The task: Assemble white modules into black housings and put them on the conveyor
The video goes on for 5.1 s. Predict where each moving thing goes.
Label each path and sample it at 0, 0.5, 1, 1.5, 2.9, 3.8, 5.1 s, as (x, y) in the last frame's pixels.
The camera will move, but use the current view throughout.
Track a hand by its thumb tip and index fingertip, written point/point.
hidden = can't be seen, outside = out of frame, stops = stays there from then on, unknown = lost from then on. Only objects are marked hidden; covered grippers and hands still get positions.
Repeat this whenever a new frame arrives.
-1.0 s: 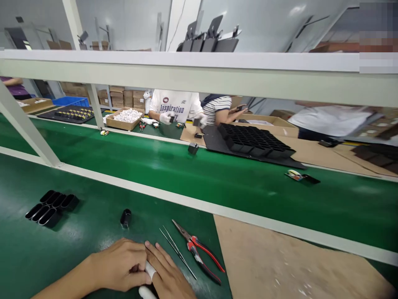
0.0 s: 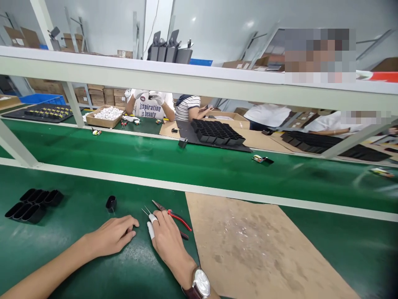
metal tweezers: (147, 213) (143, 214) (142, 214) (140, 217) (139, 218) (148, 211) (150, 210)
left hand: (134, 230)/(139, 228) (133, 225)/(139, 221) (132, 223)/(134, 218) (127, 218)/(131, 218) (131, 227)/(133, 226) (133, 228)/(133, 230) (134, 231)/(134, 233)
right hand: (154, 221)/(151, 222) (151, 226)/(146, 229) (149, 231)/(145, 232) (149, 233)/(144, 235) (152, 235)/(143, 235) (161, 228)/(151, 225) (164, 226)/(154, 220)

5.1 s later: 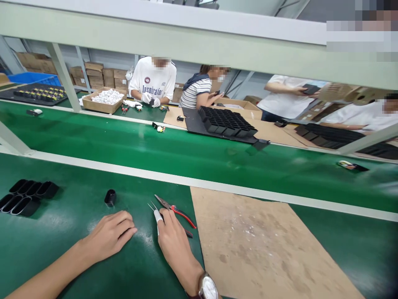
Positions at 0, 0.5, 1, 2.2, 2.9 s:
left hand: (134, 228)/(134, 229) (134, 229)/(134, 232) (133, 230)/(133, 233) (132, 235)/(128, 241) (132, 247)/(116, 262)
right hand: (166, 222)/(155, 216) (161, 220)/(155, 213) (163, 217)/(156, 209) (169, 220)/(157, 214) (151, 221)/(144, 224)

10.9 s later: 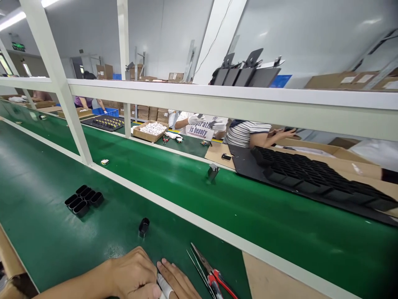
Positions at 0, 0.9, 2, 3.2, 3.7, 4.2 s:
white module: (104, 162) (116, 165) (159, 267) stops
left hand: (159, 291)/(142, 290) (121, 166)/(119, 162) (159, 271)/(160, 262) (157, 270)/(164, 253) (157, 271)/(164, 253) (155, 271)/(165, 249)

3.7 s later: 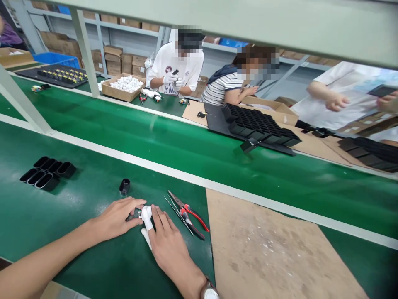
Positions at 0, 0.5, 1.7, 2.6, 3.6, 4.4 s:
white module: (145, 213) (143, 215) (144, 213) (143, 211) (146, 216) (156, 215)
black housing: (125, 187) (125, 187) (125, 187) (125, 187) (125, 187) (129, 197)
left hand: (141, 217)/(146, 203) (138, 218)/(146, 201) (123, 224)/(132, 231) (127, 212)/(136, 213) (127, 196)/(125, 171) (132, 206)/(139, 187)
right hand: (150, 230)/(145, 219) (141, 222)/(144, 205) (148, 223)/(148, 202) (137, 238)/(134, 230) (146, 223)/(146, 202) (160, 220)/(159, 204)

